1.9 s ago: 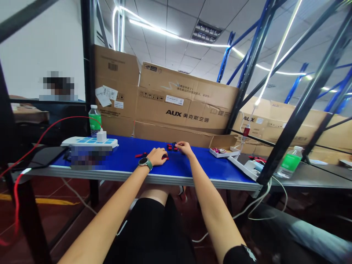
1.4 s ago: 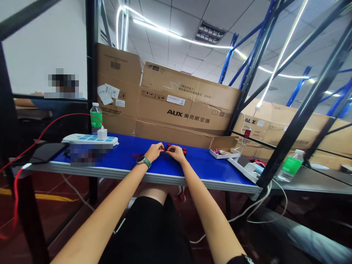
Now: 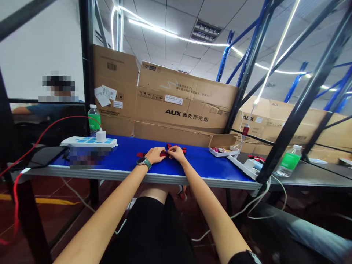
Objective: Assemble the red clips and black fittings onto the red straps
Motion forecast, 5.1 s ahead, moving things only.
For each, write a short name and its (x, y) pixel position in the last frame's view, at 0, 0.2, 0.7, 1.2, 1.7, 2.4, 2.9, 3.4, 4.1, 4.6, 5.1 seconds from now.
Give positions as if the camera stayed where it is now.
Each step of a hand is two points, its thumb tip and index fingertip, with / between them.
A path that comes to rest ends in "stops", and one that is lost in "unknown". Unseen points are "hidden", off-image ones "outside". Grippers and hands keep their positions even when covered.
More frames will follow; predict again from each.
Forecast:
red strap: (163, 154) (164, 154) (169, 153) (168, 149) stops
left hand: (165, 156)/(167, 153) (167, 158)/(166, 155) (165, 156)/(164, 152) (165, 152)/(164, 151) (165, 148)/(162, 149) (165, 150)/(165, 149) (164, 151)/(167, 150) (162, 149)/(163, 149) (164, 149)/(166, 147) (165, 148)/(166, 146) (164, 146)/(165, 147)
right hand: (167, 152)/(168, 152) (168, 153)/(168, 153) (176, 149)/(177, 146) (172, 149)/(170, 147) (168, 151)/(165, 151) stops

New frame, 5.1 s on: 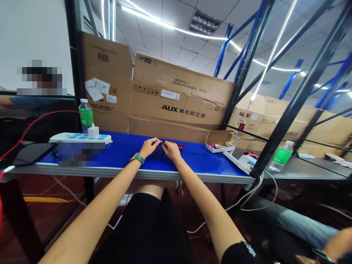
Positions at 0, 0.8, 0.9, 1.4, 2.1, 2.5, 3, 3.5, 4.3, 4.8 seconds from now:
right hand: (163, 146)/(163, 147) (161, 145)/(162, 144) (160, 145)/(162, 143) (162, 146)/(163, 141) (163, 145)/(164, 140) (163, 143)/(162, 141) (163, 143)/(162, 143) (163, 144)/(162, 144) (163, 144)/(164, 143) (163, 145)/(166, 143)

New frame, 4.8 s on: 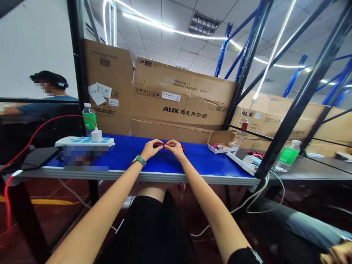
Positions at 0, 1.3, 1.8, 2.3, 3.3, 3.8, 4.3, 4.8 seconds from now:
left hand: (164, 147)/(163, 144) (160, 146)/(161, 147) (164, 147)/(162, 146) (157, 151)/(158, 150) (156, 150)/(158, 151) (153, 150)/(157, 146) (159, 152)/(161, 150) (153, 148)/(151, 143)
right hand: (165, 146)/(167, 144) (163, 146)/(165, 145) (166, 143)/(167, 143) (162, 152)/(162, 150) (161, 152)/(162, 150) (160, 155)/(159, 148) (178, 151)/(180, 147) (184, 148)/(187, 145)

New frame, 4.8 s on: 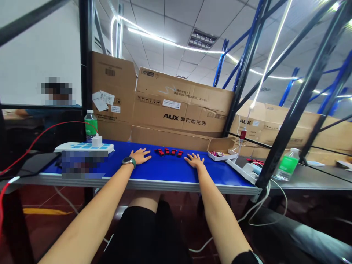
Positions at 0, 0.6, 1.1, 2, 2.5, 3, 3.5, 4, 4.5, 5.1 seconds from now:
red strap: (159, 152) (159, 152) (159, 152) (163, 155) (163, 157) (165, 158) (163, 158) (165, 158) (170, 157) (163, 157)
left hand: (152, 155)/(151, 150) (148, 156)/(148, 155) (147, 155)/(148, 155) (160, 158)/(165, 157) (162, 159)/(163, 157) (161, 159)/(165, 156) (162, 160)/(163, 157) (164, 160)/(161, 160) (163, 161)/(163, 157) (161, 157)/(162, 154)
right hand: (184, 155)/(187, 152) (201, 146)/(200, 148) (182, 144)/(181, 144) (171, 158)/(169, 156) (163, 160)/(164, 158) (168, 155)/(165, 156) (165, 158)/(166, 158) (169, 154)/(168, 156) (180, 150)/(179, 146) (162, 161)/(162, 157)

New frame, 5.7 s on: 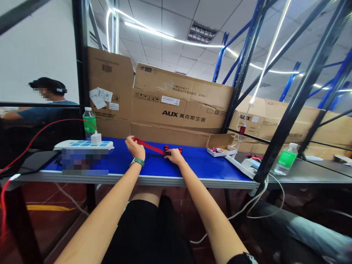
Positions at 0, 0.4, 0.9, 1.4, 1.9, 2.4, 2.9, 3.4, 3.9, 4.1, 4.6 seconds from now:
red strap: (150, 147) (149, 160) (144, 168) (130, 163) stops
red strap: hidden (172, 152) (171, 149) (169, 145) (165, 151) (167, 151) (171, 151) (163, 150) (157, 143) (145, 140) (153, 156)
black buckle: hidden hidden hidden (172, 145) (166, 150) (162, 151) (163, 150) (164, 151) (170, 147) (173, 151) (182, 159)
left hand: (136, 144)/(135, 137) (143, 147)/(144, 143) (148, 156)/(150, 155) (148, 152)/(150, 146) (163, 153)/(166, 150) (165, 155)/(165, 150) (163, 153)/(163, 148) (162, 151)/(163, 149) (145, 139)/(146, 139) (136, 137)/(137, 135) (149, 140)/(149, 140)
right hand: (165, 157)/(164, 152) (177, 153)/(178, 150) (168, 155)/(169, 153) (174, 146)/(173, 144) (168, 149)/(168, 151) (171, 146)/(170, 150) (179, 146)/(181, 142) (161, 153)/(161, 148) (168, 150)/(170, 148) (177, 151)/(178, 148) (161, 158)/(152, 154)

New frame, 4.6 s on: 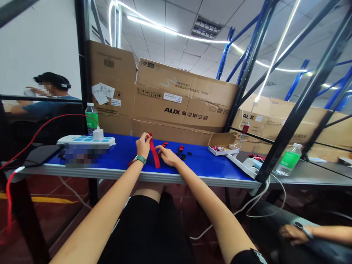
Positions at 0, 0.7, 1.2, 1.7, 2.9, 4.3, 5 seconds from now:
red strap: (155, 153) (137, 158) stops
left hand: (151, 137)/(151, 137) (154, 154)/(155, 152) (156, 150)/(161, 146) unknown
right hand: (162, 155)/(154, 151) (162, 153)/(161, 149) (167, 150)/(163, 148) (167, 150)/(164, 148) (169, 145)/(168, 147) (168, 148)/(170, 147) (161, 151)/(160, 145)

